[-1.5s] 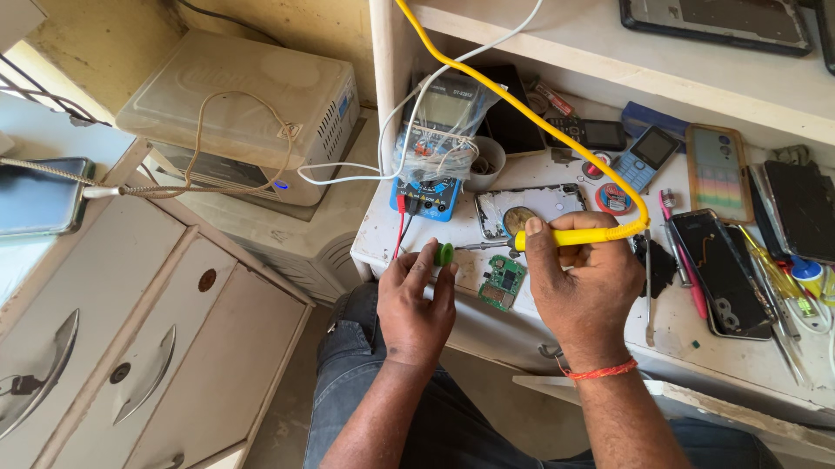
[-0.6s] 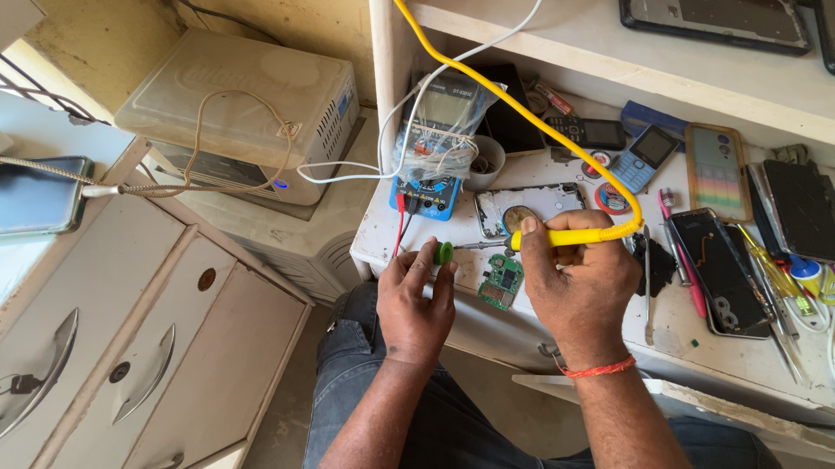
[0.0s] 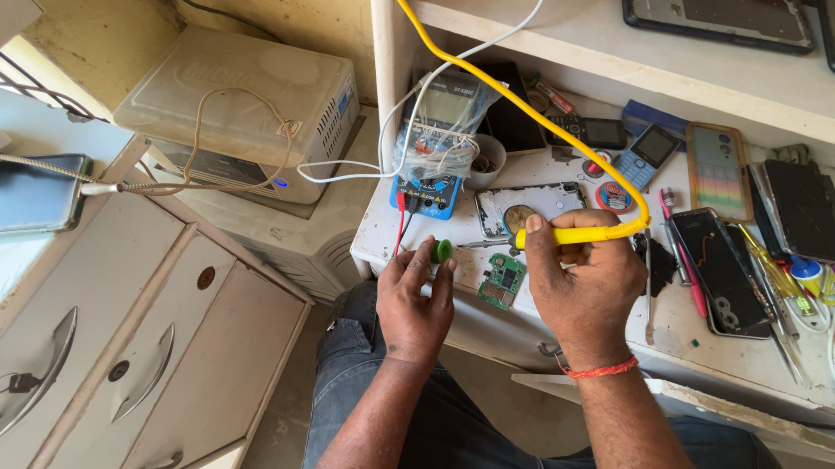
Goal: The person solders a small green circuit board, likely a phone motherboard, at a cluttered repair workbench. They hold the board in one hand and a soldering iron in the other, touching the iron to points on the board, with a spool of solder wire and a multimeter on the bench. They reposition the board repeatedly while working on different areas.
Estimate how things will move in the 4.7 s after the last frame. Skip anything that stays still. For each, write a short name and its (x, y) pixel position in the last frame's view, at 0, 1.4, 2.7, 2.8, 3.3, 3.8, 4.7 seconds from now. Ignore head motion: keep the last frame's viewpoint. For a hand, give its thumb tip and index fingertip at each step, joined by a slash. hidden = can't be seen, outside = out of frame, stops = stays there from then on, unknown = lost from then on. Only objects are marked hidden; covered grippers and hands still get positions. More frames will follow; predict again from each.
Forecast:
yellow soldering iron: (556, 236) (543, 213) (518, 179) (517, 171) (513, 146) (534, 195) (563, 213)
green solder wire spool: (441, 251) (429, 227) (412, 197) (411, 190) (412, 166) (413, 208) (443, 239)
left hand: (449, 263)/(431, 239) (441, 242)/(420, 220) (425, 215)/(404, 193) (425, 209)/(405, 188) (426, 188)/(406, 169) (424, 229)/(395, 207) (440, 242)/(423, 239)
right hand: (532, 221)/(555, 226) (521, 201)/(541, 204) (497, 165)/(517, 170) (495, 159)/(515, 164) (494, 136)/(512, 138) (510, 184)/(531, 189) (540, 201)/(561, 207)

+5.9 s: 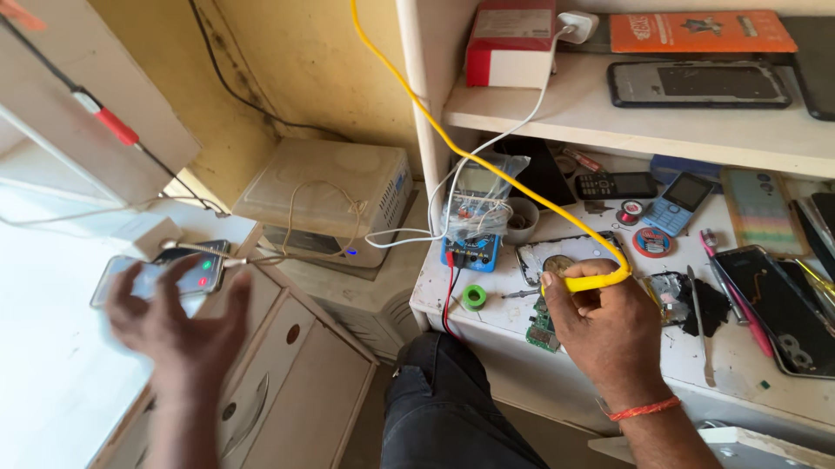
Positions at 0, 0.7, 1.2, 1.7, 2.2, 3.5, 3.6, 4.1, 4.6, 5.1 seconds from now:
yellow soldering iron: (571, 284) (566, 282) (565, 284) (567, 284) (567, 283) (565, 280) (567, 280) (578, 282) (619, 264) (636, 268)
left hand: (247, 273)/(196, 262) (240, 296)/(125, 268) (242, 303)/(177, 289) (245, 306)/(169, 275) (248, 304)/(181, 279) (520, 389)/(504, 383) (504, 376)/(487, 372) (496, 333)/(480, 320) (531, 343)/(512, 364) (525, 331)/(531, 355)
right hand: (546, 279)/(566, 284) (544, 277)/(563, 279) (541, 280)/(560, 283) (543, 279)/(563, 281) (542, 279)/(562, 285) (542, 276)/(562, 285) (543, 276)/(563, 285) (556, 275)/(574, 276) (594, 256)/(614, 257) (610, 261)/(628, 258)

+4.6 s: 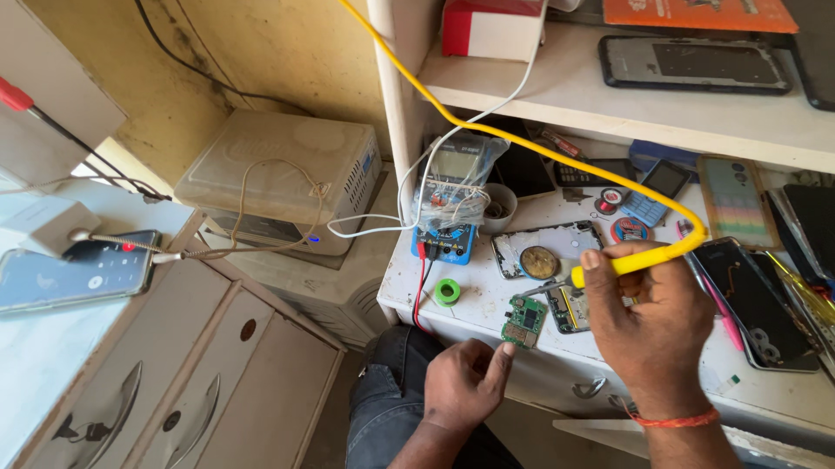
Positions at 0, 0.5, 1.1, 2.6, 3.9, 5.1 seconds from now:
yellow soldering iron: (616, 267) (636, 272) (633, 281) (616, 283) (613, 287) (624, 297)
small green circuit board: (524, 322) (518, 321) (506, 316) (503, 314) stops
left hand: (510, 346)/(488, 368) (501, 330)/(507, 356) (499, 328)/(500, 358) (499, 330)/(499, 357) (492, 329)/(496, 361) (497, 332)/(505, 358)
right hand: (589, 257)/(609, 258) (607, 263)/(625, 259) (608, 270)/(626, 268) (589, 275)/(603, 273) (587, 278)/(603, 277) (595, 284)/(610, 282)

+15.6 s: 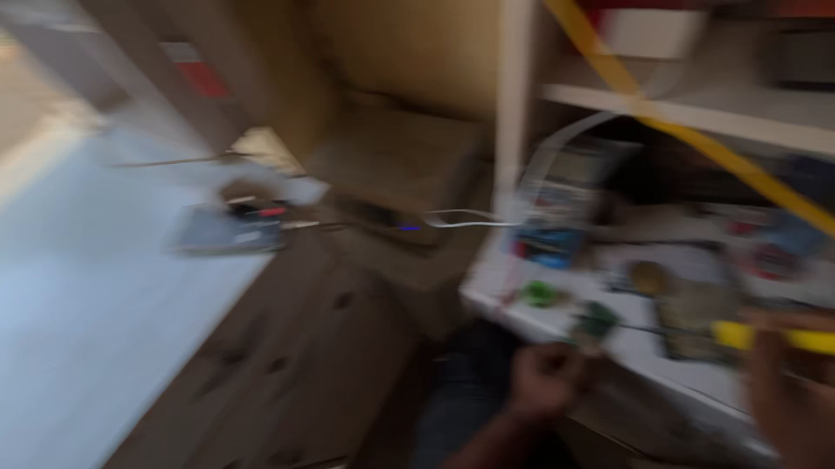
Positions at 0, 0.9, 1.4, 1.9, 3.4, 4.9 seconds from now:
yellow soldering iron: (772, 339) (791, 349) (796, 351) (802, 352) (803, 355) (822, 370)
small green circuit board: (592, 326) (603, 332) (606, 334) (610, 336) (610, 338) (620, 344)
left hand: (598, 347)/(600, 373) (600, 356)/(603, 380) (603, 358)/(606, 381) (606, 359)/(610, 383) (607, 362)/(612, 386) (618, 370)/(620, 392)
right hand: (769, 324)/(784, 324) (758, 325)/(783, 331) (761, 327)/(788, 333) (765, 326)/(790, 334) (767, 329)/(789, 335) (781, 342)/(809, 348)

